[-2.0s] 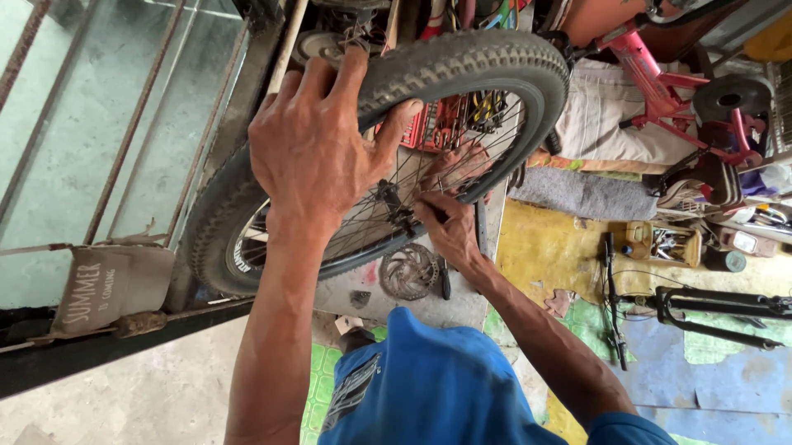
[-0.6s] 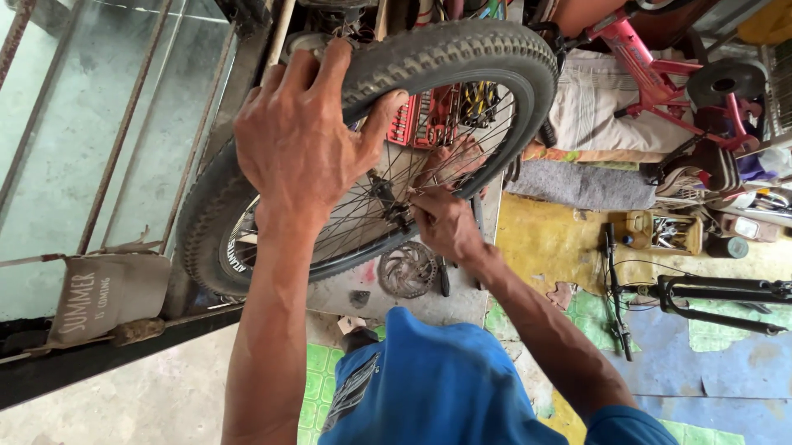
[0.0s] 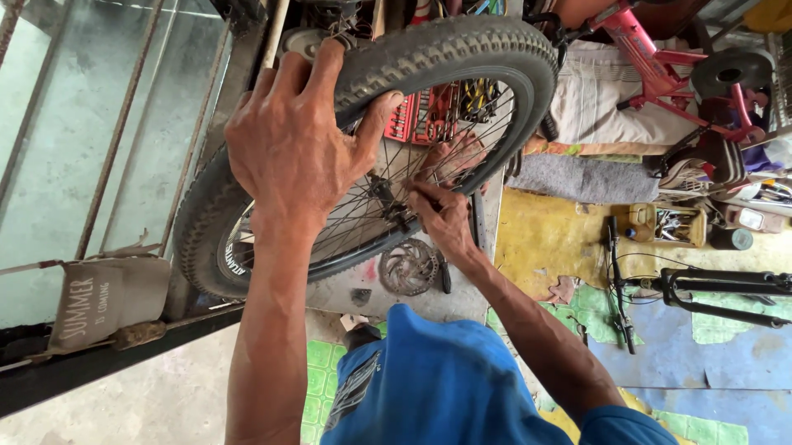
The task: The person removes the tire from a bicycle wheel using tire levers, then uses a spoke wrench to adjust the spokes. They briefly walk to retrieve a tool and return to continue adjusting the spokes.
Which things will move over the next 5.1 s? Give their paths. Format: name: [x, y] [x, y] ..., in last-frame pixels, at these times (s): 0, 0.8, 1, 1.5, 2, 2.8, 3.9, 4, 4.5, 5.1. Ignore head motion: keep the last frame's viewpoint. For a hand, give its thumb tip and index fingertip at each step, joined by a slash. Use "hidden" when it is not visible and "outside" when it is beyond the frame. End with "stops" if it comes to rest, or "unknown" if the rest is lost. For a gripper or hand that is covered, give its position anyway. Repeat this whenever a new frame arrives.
small brownish scrap of sandpaper: [407, 187] [413, 187] [422, 181] [423, 178] [420, 179] [410, 192] [419, 192] [422, 186] [428, 180] hidden
left hand: [394, 101]/[337, 54] [411, 101]/[357, 42] [405, 98]/[352, 44] [407, 91]/[352, 40] [398, 94]/[346, 42] [402, 95]/[345, 44] [390, 94]/[336, 49] [393, 90]/[339, 45] [382, 87]/[328, 46] [384, 92]/[328, 49]
right hand: [416, 197]/[411, 189] [421, 199]/[416, 186] [438, 193]/[430, 177] [442, 195]/[422, 177] [434, 198]/[417, 183] [431, 198]/[416, 183] [423, 211]/[414, 195] [427, 211]/[415, 194] [440, 204]/[424, 185] [466, 187]/[453, 160]

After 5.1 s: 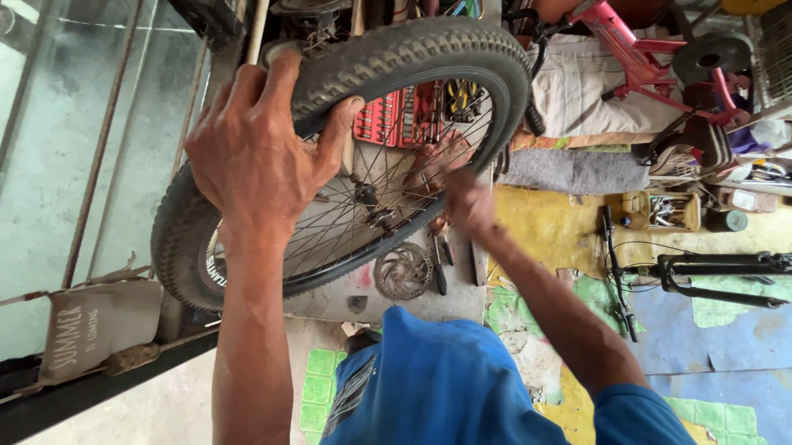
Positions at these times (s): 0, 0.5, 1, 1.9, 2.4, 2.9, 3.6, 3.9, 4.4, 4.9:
small brownish scrap of sandpaper: hidden hidden hidden [429, 185] [442, 150] [422, 157] [481, 111] hidden hidden hidden
left hand: [352, 105]/[293, 67] [363, 110]/[304, 66] [368, 108]/[307, 64] [361, 112]/[299, 65] [360, 107]/[298, 61] [360, 95]/[299, 54] [370, 81]/[309, 40] [379, 80]/[321, 40] [366, 86]/[303, 47] [365, 81]/[304, 45]
right hand: [452, 189]/[437, 164] [449, 182]/[437, 161] [454, 184]/[442, 160] [432, 190]/[424, 182] [461, 160]/[447, 146] [440, 175]/[424, 158] [488, 121]/[476, 104] [466, 143]/[450, 134] [484, 145]/[471, 133] [475, 138]/[460, 122]

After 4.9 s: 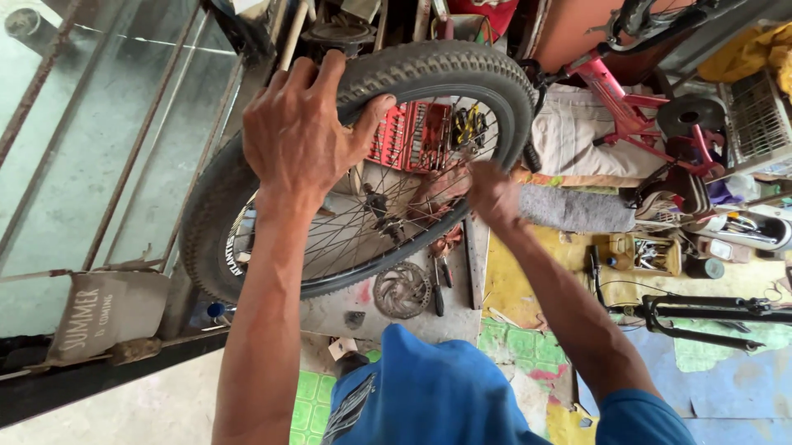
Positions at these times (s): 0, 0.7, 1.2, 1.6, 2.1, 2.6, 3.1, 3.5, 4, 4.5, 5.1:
small brownish scrap of sandpaper: hidden [445, 172] [428, 182] [452, 171] [481, 157] [484, 150] [473, 153] [487, 143] [452, 172] [418, 211] [403, 208]
right hand: [477, 166]/[465, 150] [464, 183]/[450, 172] [447, 199]/[430, 182] [451, 188]/[443, 176] [480, 158]/[477, 158] [485, 152]/[481, 149] [477, 164]/[469, 158] [496, 151]/[488, 146] [459, 178]/[455, 179] [424, 206]/[418, 213] [415, 225]/[404, 199]

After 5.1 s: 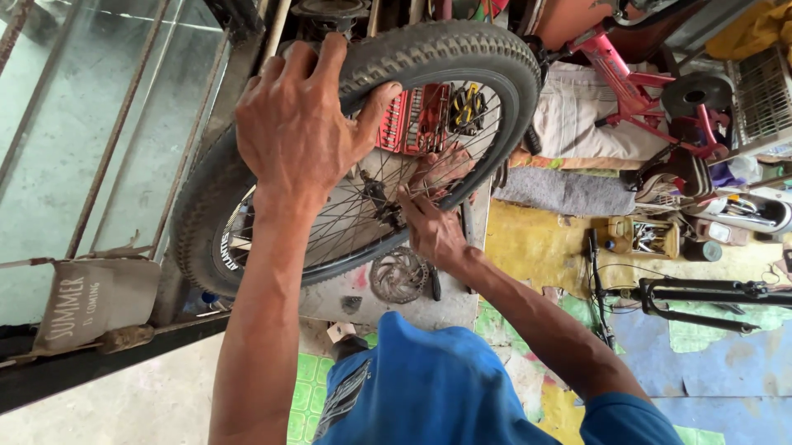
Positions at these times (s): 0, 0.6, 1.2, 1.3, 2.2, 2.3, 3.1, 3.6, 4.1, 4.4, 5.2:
small brownish scrap of sandpaper: [402, 192] [436, 149] [474, 101] [474, 104] [475, 126] [476, 124] [484, 111] [490, 102] [489, 121] [489, 131] [420, 197]
left hand: [394, 88]/[338, 40] [393, 89]/[335, 43] [387, 88]/[332, 43] [386, 88]/[330, 43] [378, 87]/[325, 47] [379, 87]/[325, 45] [392, 87]/[339, 40] [399, 93]/[346, 36] [412, 100]/[359, 45] [420, 101]/[368, 49] [390, 98]/[342, 52]
right hand: [414, 210]/[403, 183] [459, 156]/[434, 141] [484, 116]/[473, 99] [455, 144]/[446, 129] [481, 143]/[470, 128] [475, 150]/[463, 149] [476, 151]/[466, 141] [496, 107]/[488, 100] [451, 184]/[452, 158] [483, 139]/[478, 133] [417, 201]/[409, 204]

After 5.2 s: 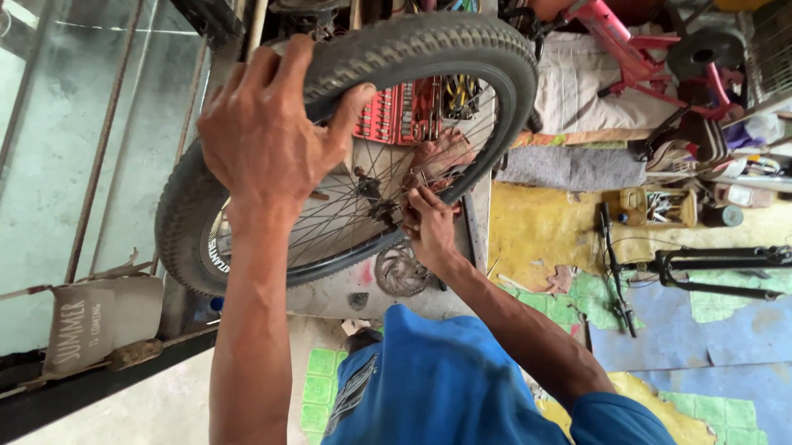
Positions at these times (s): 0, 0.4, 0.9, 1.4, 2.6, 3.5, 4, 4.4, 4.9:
small brownish scrap of sandpaper: [415, 188] hidden hidden hidden [464, 153] [419, 182] [420, 175] [420, 175] [424, 181]
left hand: [363, 91]/[306, 46] [368, 91]/[310, 43] [356, 96]/[298, 58] [359, 92]/[303, 49] [363, 91]/[303, 52] [339, 90]/[279, 56] [356, 91]/[294, 57] [363, 85]/[301, 47] [356, 85]/[295, 43]
right hand: [412, 193]/[404, 196] [430, 201]/[417, 192] [478, 157]/[484, 157] [480, 161]/[472, 145] [468, 155]/[462, 156] [424, 202]/[418, 182] [434, 189]/[427, 169] stops

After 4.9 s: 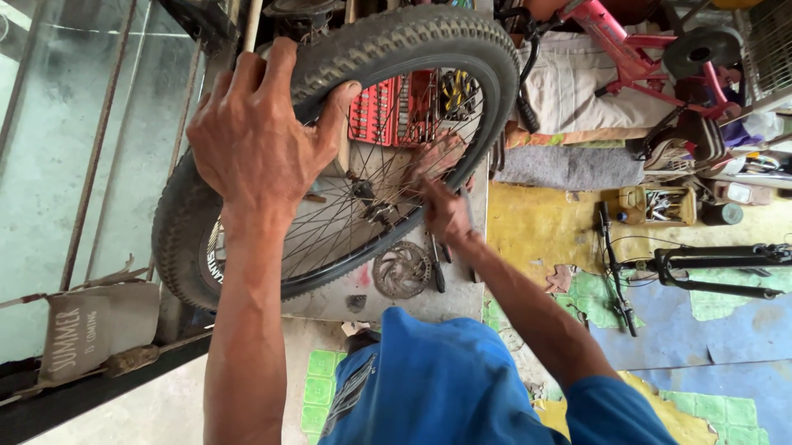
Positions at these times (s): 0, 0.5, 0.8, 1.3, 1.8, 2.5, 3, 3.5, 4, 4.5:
small brownish scrap of sandpaper: [422, 183] [427, 188] [399, 194] [393, 199] [405, 193] [412, 186] [404, 191] [407, 179] [398, 191] [408, 178]
left hand: [351, 90]/[290, 49] [346, 93]/[286, 59] [344, 95]/[281, 63] [337, 97]/[277, 60] [341, 100]/[280, 64] [348, 104]/[286, 70] [348, 102]/[287, 65] [336, 96]/[276, 58] stops
right hand: [430, 186]/[420, 169] [435, 212]/[427, 187] [411, 213]/[394, 192] [403, 219]/[395, 202] [422, 208]/[406, 190] [414, 191]/[402, 189] [418, 206]/[398, 192] [413, 211]/[399, 186] [409, 198]/[403, 187] [409, 197]/[399, 189]

